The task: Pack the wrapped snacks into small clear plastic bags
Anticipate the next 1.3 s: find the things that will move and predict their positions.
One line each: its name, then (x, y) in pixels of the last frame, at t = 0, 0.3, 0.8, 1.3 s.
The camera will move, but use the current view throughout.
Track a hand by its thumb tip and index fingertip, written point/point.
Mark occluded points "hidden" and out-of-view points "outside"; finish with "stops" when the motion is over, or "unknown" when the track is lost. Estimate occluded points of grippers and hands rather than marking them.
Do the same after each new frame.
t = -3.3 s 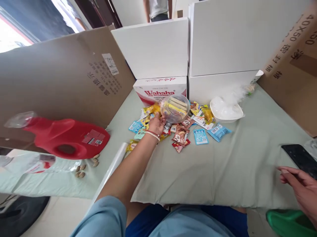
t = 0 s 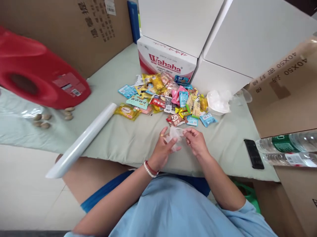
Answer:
small clear plastic bag: (175, 135) (178, 135) (195, 140) (179, 146)
left hand: (176, 138)/(169, 130) (182, 117)/(180, 119) (191, 140)/(185, 134) (173, 142)/(168, 145)
right hand: (185, 130)/(187, 130) (214, 139)/(216, 140) (202, 148)/(201, 148) (194, 153)/(190, 144)

